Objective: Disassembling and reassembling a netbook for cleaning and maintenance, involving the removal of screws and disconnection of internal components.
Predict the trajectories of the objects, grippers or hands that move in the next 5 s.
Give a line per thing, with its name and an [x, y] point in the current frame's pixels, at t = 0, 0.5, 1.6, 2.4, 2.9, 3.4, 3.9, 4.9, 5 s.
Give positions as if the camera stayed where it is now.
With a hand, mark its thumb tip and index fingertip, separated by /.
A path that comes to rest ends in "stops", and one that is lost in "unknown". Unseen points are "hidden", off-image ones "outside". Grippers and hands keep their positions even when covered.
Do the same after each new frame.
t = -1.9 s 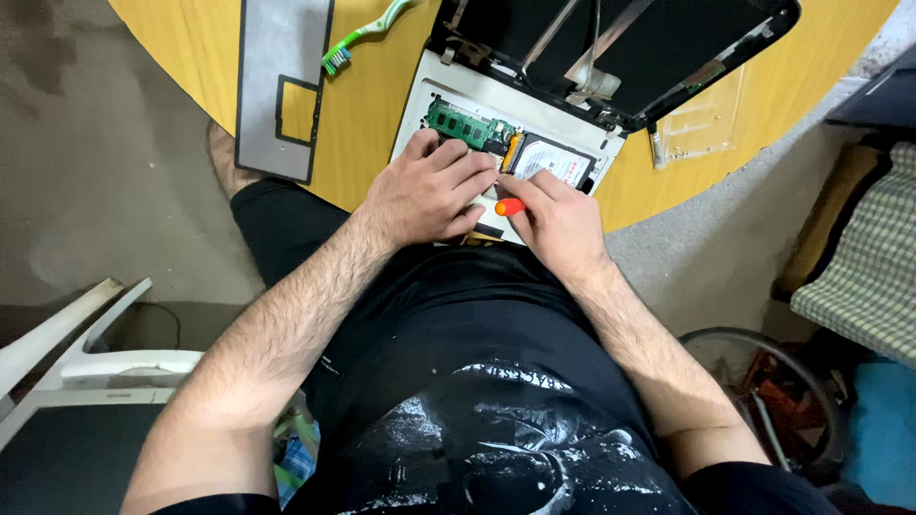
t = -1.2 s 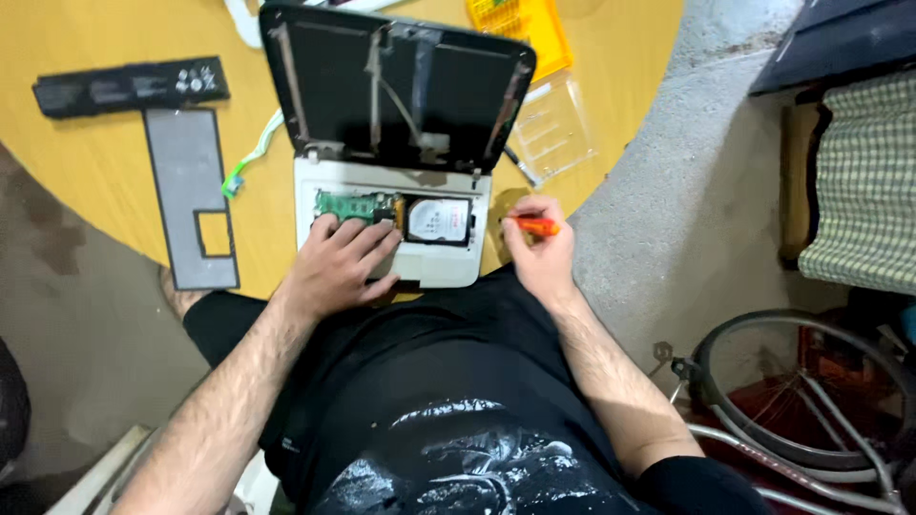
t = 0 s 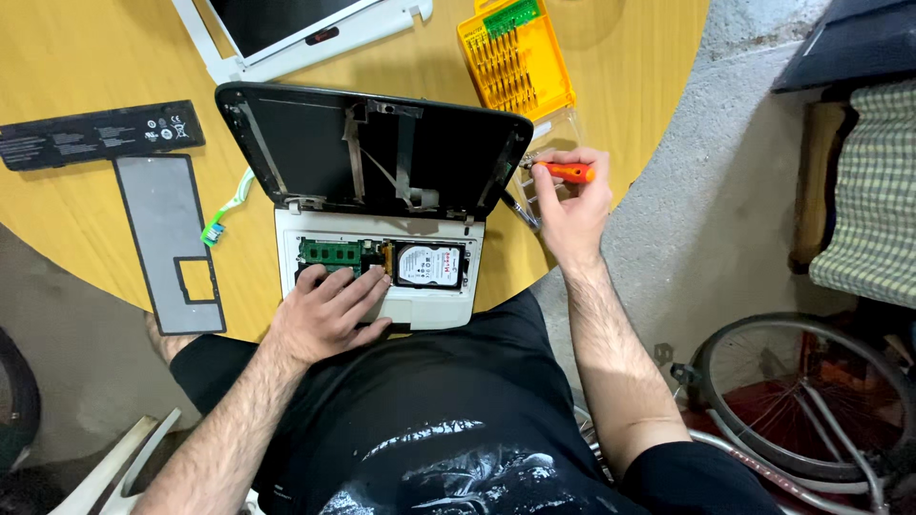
orange-handled screwdriver: [564, 170] [558, 170] [522, 243] [421, 264] stops
left hand: [390, 314]/[384, 281] [389, 314]/[386, 281] [383, 306]/[383, 275] [371, 303]/[366, 283] stops
right hand: [537, 163]/[562, 158] [531, 162]/[557, 157] [490, 239]/[515, 235] [394, 264]/[418, 255] stops

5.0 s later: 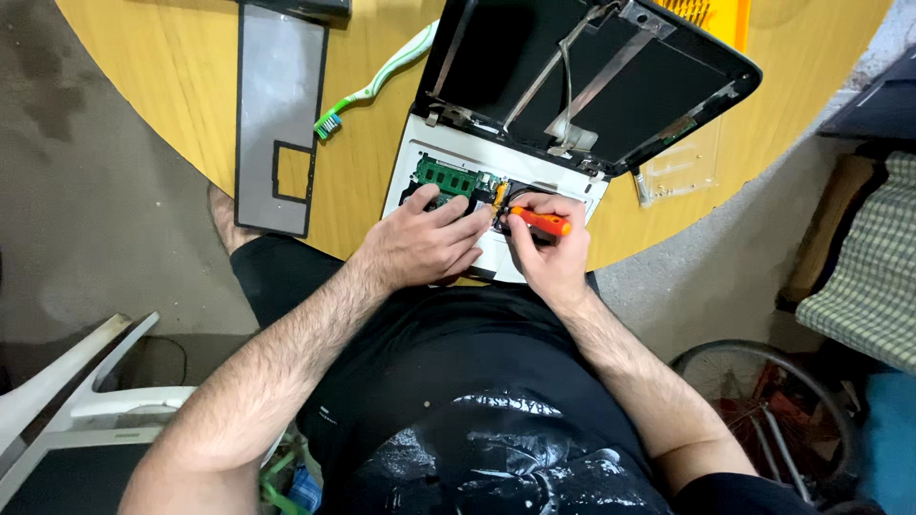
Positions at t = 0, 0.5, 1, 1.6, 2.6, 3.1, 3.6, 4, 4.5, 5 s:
orange-handled screwdriver: [540, 220] [541, 221] [537, 219] [518, 217] [507, 224] [509, 221] [514, 224] [509, 218] stops
right hand: [510, 214]/[541, 211] [512, 214]/[543, 210] [509, 213]/[539, 208] [499, 216]/[513, 215] [514, 228]/[535, 226] [513, 227]/[533, 223] [504, 235]/[533, 220] [519, 220]/[544, 222] [519, 230]/[534, 216] [514, 222]/[532, 215]

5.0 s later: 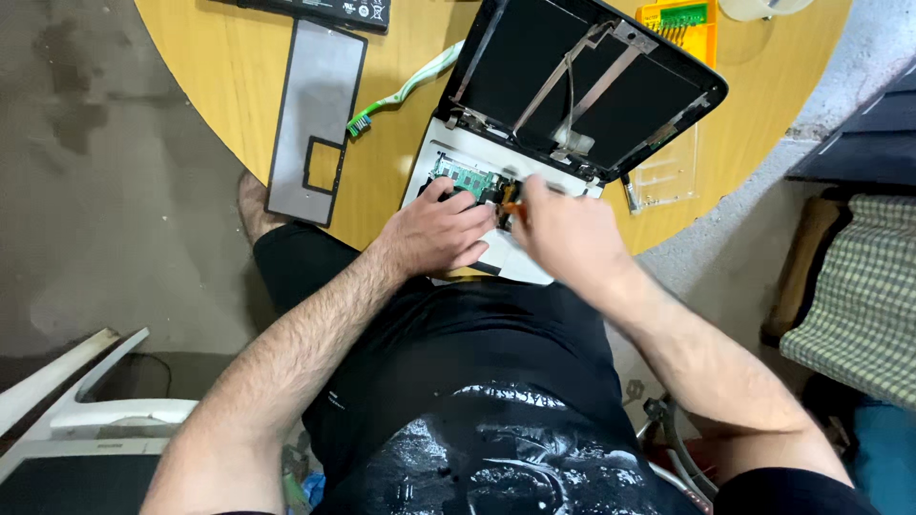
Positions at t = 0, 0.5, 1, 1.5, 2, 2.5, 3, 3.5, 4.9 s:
orange-handled screwdriver: [514, 210] [565, 235] [520, 242] [509, 249] [499, 254] [506, 263] [595, 229] [593, 230] [555, 230]
right hand: [519, 214]/[536, 207] [556, 233]/[549, 238] [506, 243]/[500, 215] [501, 249]/[497, 211] [501, 254]/[491, 212] [496, 270]/[497, 225] [558, 230]/[588, 232] [573, 224]/[589, 246] [544, 228]/[550, 206]

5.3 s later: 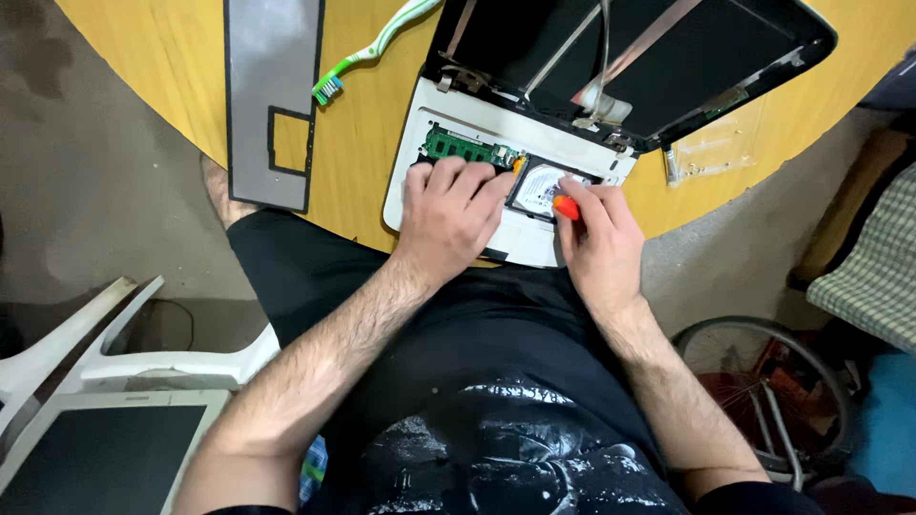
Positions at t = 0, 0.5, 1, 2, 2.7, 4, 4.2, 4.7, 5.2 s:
orange-handled screwdriver: [567, 207] [572, 204] [565, 208] [566, 207] [584, 211] [548, 215] [548, 217] [557, 219] [560, 218]
left hand: [499, 194]/[512, 177] [505, 176]/[500, 182] [504, 174]/[491, 192] [500, 214]/[498, 195] [494, 211]/[496, 189] [496, 211]/[496, 191] [495, 210]/[495, 189] [497, 215]/[495, 193] [496, 220]/[499, 192]
right hand: [561, 205]/[564, 183] [558, 207]/[564, 182] [559, 207]/[560, 191] [561, 205]/[562, 191] [566, 197]/[545, 199] [526, 203]/[533, 197] [524, 205]/[532, 200] [538, 210]/[542, 203] [541, 211]/[543, 201]

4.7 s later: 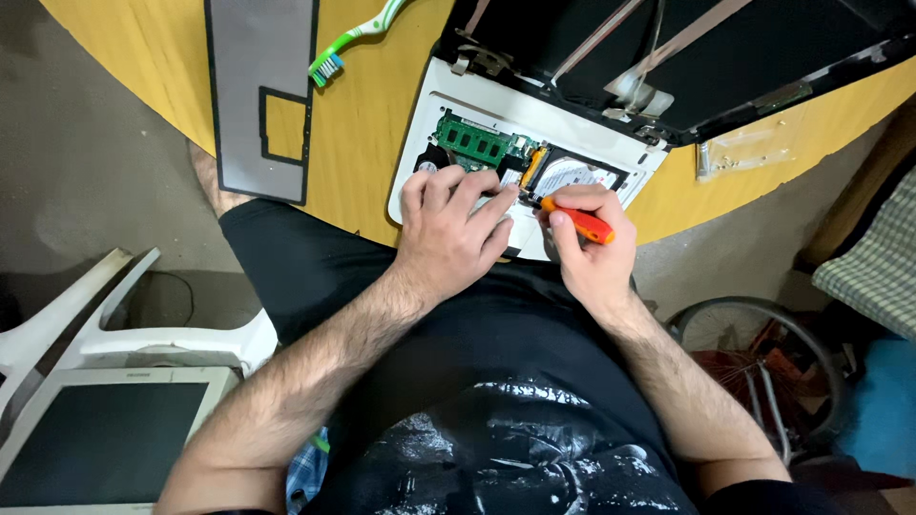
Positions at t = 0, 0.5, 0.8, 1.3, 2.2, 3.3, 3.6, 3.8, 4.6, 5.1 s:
orange-handled screwdriver: [578, 220] [581, 219] [585, 214] [564, 223] [547, 211] [542, 209] stops
left hand: [514, 216]/[513, 192] [513, 221]/[517, 191] [516, 222]/[517, 189] [512, 222]/[512, 193] [515, 223]/[508, 191] [508, 222]/[512, 186] [508, 223]/[513, 192] [509, 226]/[513, 195] [506, 248]/[502, 197] [504, 249]/[501, 190]
right hand: [558, 210]/[562, 201] [561, 210]/[563, 199] [566, 205]/[565, 198] [548, 218]/[549, 197] [563, 213]/[546, 202] [557, 210]/[543, 199] stops

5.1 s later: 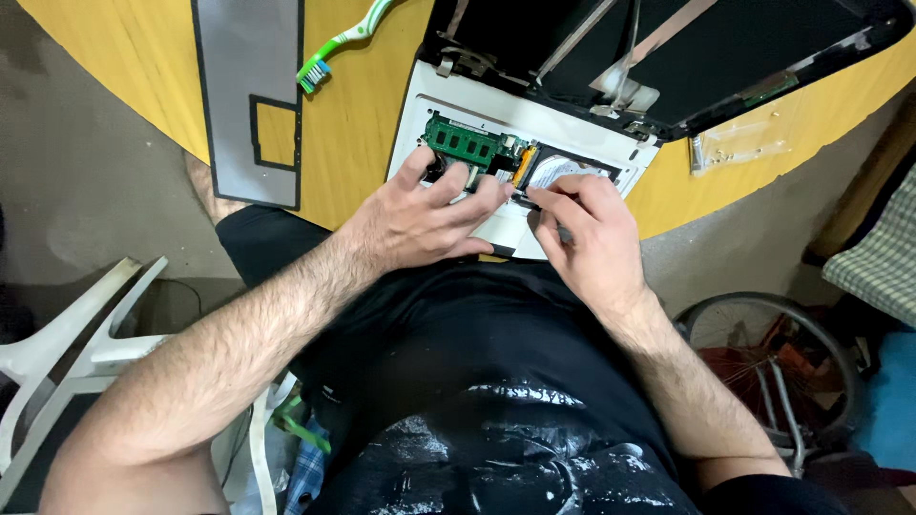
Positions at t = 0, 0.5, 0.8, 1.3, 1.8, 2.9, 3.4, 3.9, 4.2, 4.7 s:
orange-handled screwdriver: [531, 205] [531, 204] [532, 204] [531, 205] [532, 204] [575, 220] [561, 234] [541, 228] stops
left hand: [498, 247]/[492, 189] [514, 253]/[501, 188] [511, 252]/[502, 188] [508, 250]/[503, 190] [515, 261]/[498, 200] [509, 181]/[508, 187] [511, 181]/[497, 180] [513, 188]/[498, 180] [511, 170]/[500, 181] [514, 171]/[504, 183]
right hand: [548, 205]/[530, 199] [546, 206]/[532, 199] [551, 208]/[534, 202] [549, 207]/[531, 199] [552, 201]/[531, 198] [560, 216]/[559, 202] [543, 207]/[540, 196] [520, 200]/[521, 189] [524, 198]/[523, 188] [527, 198]/[525, 191]

